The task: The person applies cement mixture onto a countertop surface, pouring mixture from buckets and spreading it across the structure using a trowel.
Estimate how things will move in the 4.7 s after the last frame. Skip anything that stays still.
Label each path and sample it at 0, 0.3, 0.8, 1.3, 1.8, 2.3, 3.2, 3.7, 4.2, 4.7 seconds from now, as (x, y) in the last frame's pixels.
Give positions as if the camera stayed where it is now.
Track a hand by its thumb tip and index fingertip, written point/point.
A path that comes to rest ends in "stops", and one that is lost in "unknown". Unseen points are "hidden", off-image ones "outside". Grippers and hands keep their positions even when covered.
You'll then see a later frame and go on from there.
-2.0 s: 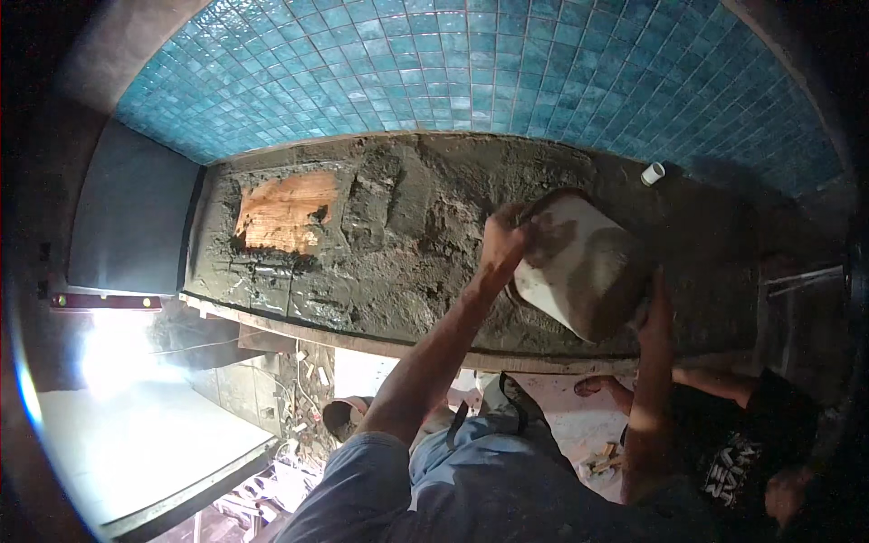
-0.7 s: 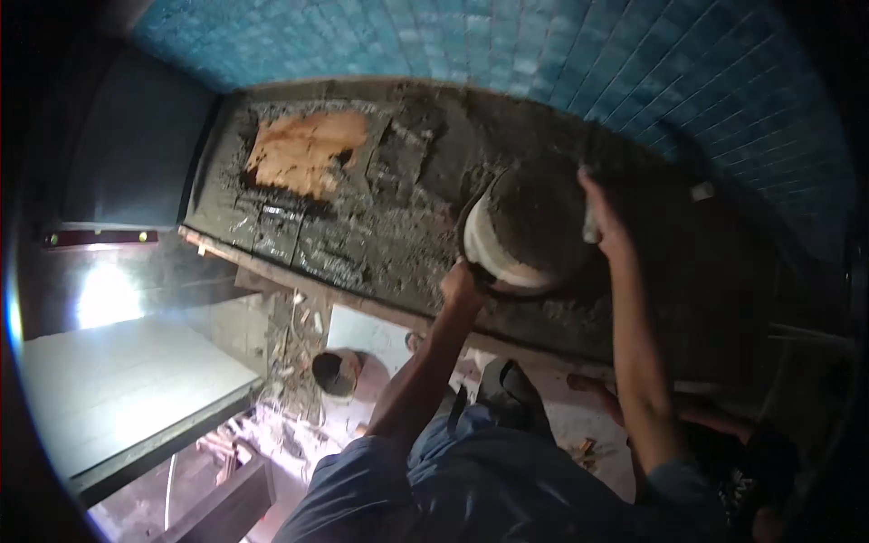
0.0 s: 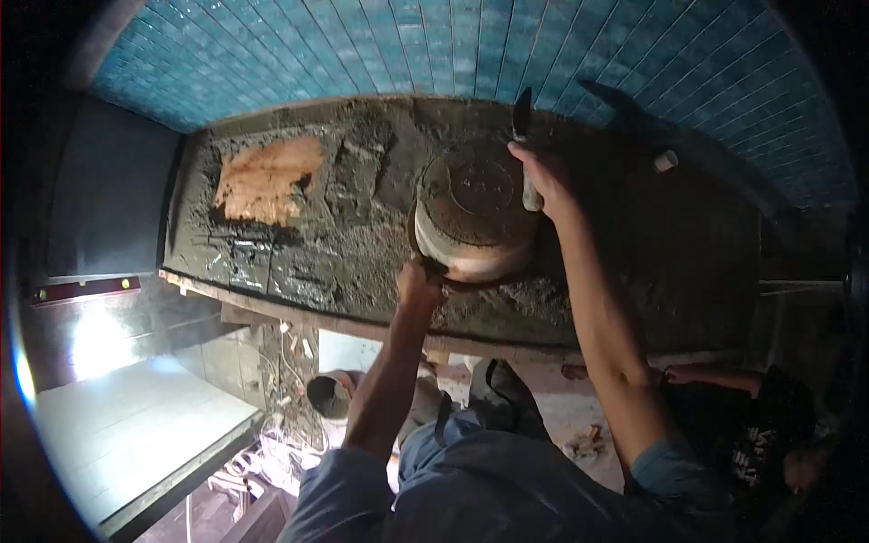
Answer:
cement-stained white bucket: (475, 214) (481, 205) (384, 305) (276, 365) (292, 341) (325, 378) (345, 364) (348, 352) (301, 359) (304, 427)
metal hand trowel: (524, 133) (604, 174) (506, 290) (343, 290) (331, 315) hidden hidden hidden (482, 248) (540, 173)
left hand: (414, 254)/(426, 256) (374, 227)/(381, 247) (264, 294)/(295, 222) (220, 353)/(233, 343) (263, 374)/(257, 351) (282, 399)/(273, 338) (302, 388)/(290, 330) (320, 370)/(302, 316) (269, 409)/(255, 391) (278, 467)/(285, 464)
right hand: (517, 138)/(532, 148) (602, 149)/(572, 144) (515, 309)/(502, 302) (354, 342)/(380, 329) (361, 372)/(380, 353) (352, 389)/(357, 384) (396, 358)/(397, 352) (386, 374)/(393, 386) (514, 277)/(519, 249) (561, 197)/(565, 183)

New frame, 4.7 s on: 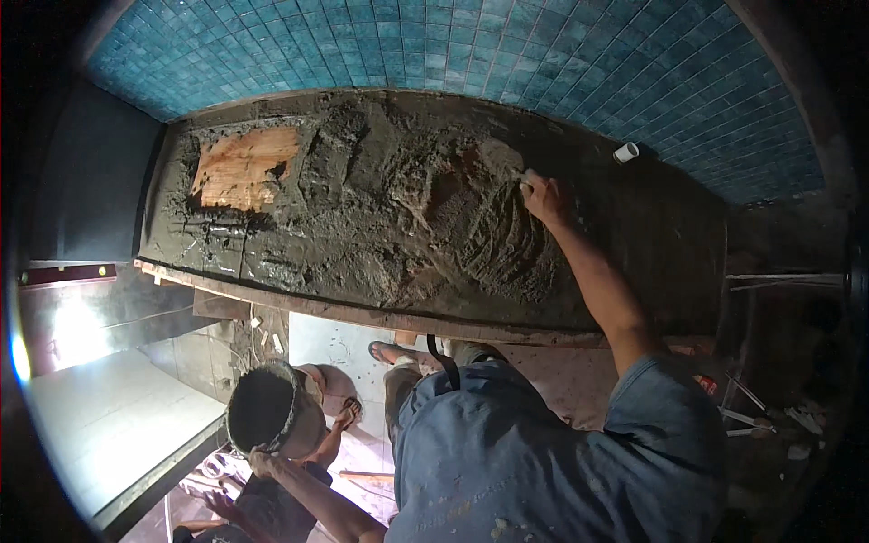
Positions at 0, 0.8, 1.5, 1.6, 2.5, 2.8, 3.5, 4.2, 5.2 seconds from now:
cement-stained white bucket: (276, 411) (255, 427) (259, 380) (254, 412) hidden hidden hidden hidden hidden
metal hand trowel: (505, 164) (426, 139) (377, 95) (354, 113) (515, 130) (587, 164) (381, 226) (492, 233) (384, 187)
left hand: (250, 451)/(256, 450) (243, 445)/(252, 441) (253, 416)/(265, 412) (260, 427)/(273, 423) (325, 412)/(322, 406) (339, 438)/(341, 436) (335, 395)/(334, 391) (317, 418)/(319, 415) (391, 462)/(393, 460)
right hand: (525, 187)/(528, 174) (418, 153)/(418, 160) (367, 125)/(373, 115) (372, 121)/(378, 123) (525, 158)/(531, 158) (578, 180)/(576, 196) (418, 240)/(421, 229) (485, 251)/(490, 252) (385, 205)/(398, 199)

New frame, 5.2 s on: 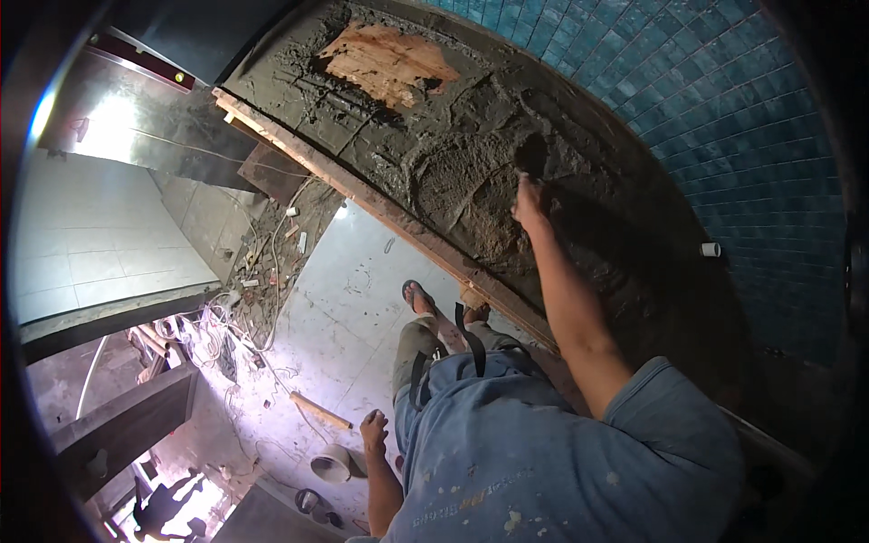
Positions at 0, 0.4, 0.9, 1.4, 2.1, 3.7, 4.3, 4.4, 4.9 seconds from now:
metal hand trowel: (528, 157) (458, 163) (491, 134) (421, 191) (525, 256) (621, 288) (678, 264) (689, 256) (628, 223)
left hand: (380, 412)/(380, 410) (358, 395)/(356, 390) (362, 416)/(361, 415) (378, 416)/(376, 412) (346, 376)/(343, 371) (438, 371)/(431, 363) (440, 451)/(436, 450) (449, 451)/(444, 449) (460, 420)/(449, 413)
right hand: (523, 174)/(531, 175) (484, 180)/(488, 170) (498, 146)/(500, 151) (454, 205)/(457, 186) (530, 300)/(541, 289) (626, 324)/(632, 320) (678, 285)/(679, 285) (679, 273)/(682, 274) (640, 244)/(629, 243)

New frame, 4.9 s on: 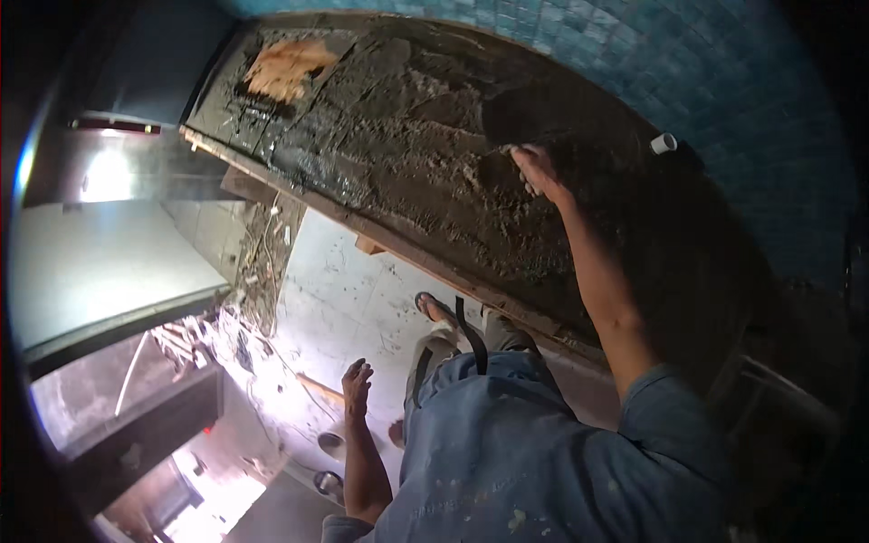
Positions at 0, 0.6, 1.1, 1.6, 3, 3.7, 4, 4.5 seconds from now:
metal hand trowel: (502, 128) (451, 228) (459, 237) (315, 159) (431, 131) (386, 50) (374, 39) (402, 34)
left hand: (368, 367)/(365, 361) (375, 403)/(377, 400) (272, 315)/(276, 312) (287, 354)/(289, 352) (232, 243)/(239, 240) (241, 244)/(247, 244) (238, 215)/(243, 216) (240, 232)/(246, 233)
right hand: (520, 146)/(519, 152) (473, 256)/(482, 251) (444, 263)/(462, 262) (303, 183)/(318, 180) (413, 148)/(417, 161) (372, 59)/(377, 67) (366, 49)/(369, 56) (389, 49)/(400, 54)

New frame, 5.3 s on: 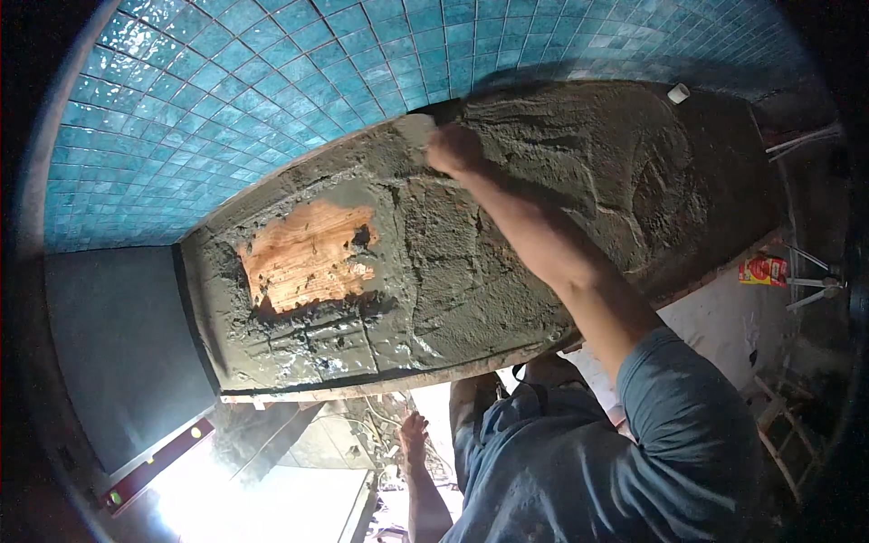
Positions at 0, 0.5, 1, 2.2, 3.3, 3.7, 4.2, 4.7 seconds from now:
metal hand trowel: (417, 130) (518, 114) (653, 109) (638, 247) (644, 176) (717, 237) (718, 239) (739, 251)
left hand: (419, 417)/(418, 412) (421, 431)/(419, 428) (444, 446)/(443, 443) (434, 407)/(428, 399) (429, 423)/(420, 413) (513, 444)/(508, 439) (516, 406)/(506, 401) (538, 418)/(531, 414)
right hand: (438, 148)/(443, 144) (538, 138)/(543, 127) (654, 134)/(658, 130) (648, 258)/(642, 265) (646, 206)/(638, 208) (713, 261)/(704, 263) (721, 272)/(711, 267) (730, 269)/(731, 266)

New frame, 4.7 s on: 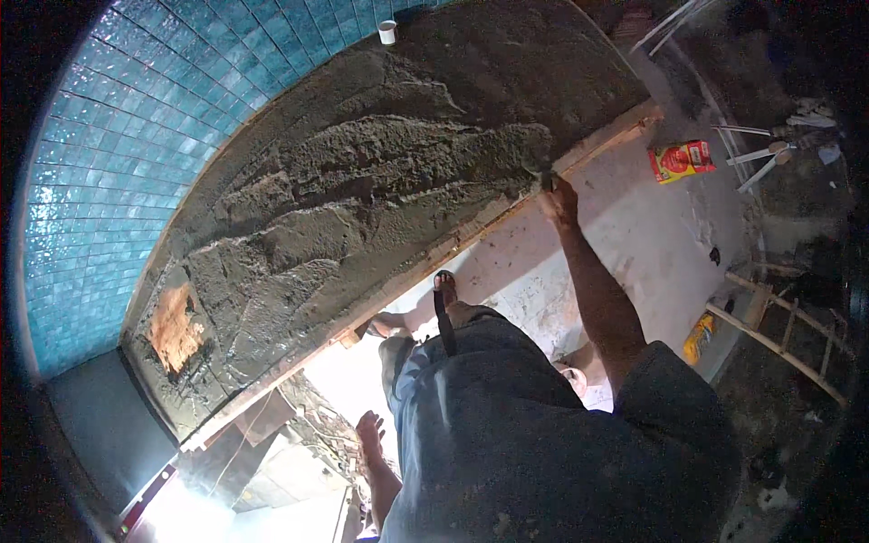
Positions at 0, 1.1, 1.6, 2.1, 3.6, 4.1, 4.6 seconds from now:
metal hand trowel: (539, 153) (242, 329) (232, 382) (272, 340) (186, 245) (181, 238) (245, 193)
left hand: (371, 413)/(372, 410) (382, 451)/(386, 447) (343, 451)/(345, 447) (421, 438)/(424, 434) (347, 454)/(352, 450) (363, 455)/(367, 451) (352, 447)/(358, 444)
right hand: (531, 183)/(539, 178) (264, 338)/(266, 324) (242, 371)/(237, 360) (273, 317)/(269, 314) (199, 248)/(201, 235) (195, 233)/(195, 225) (262, 200)/(270, 190)

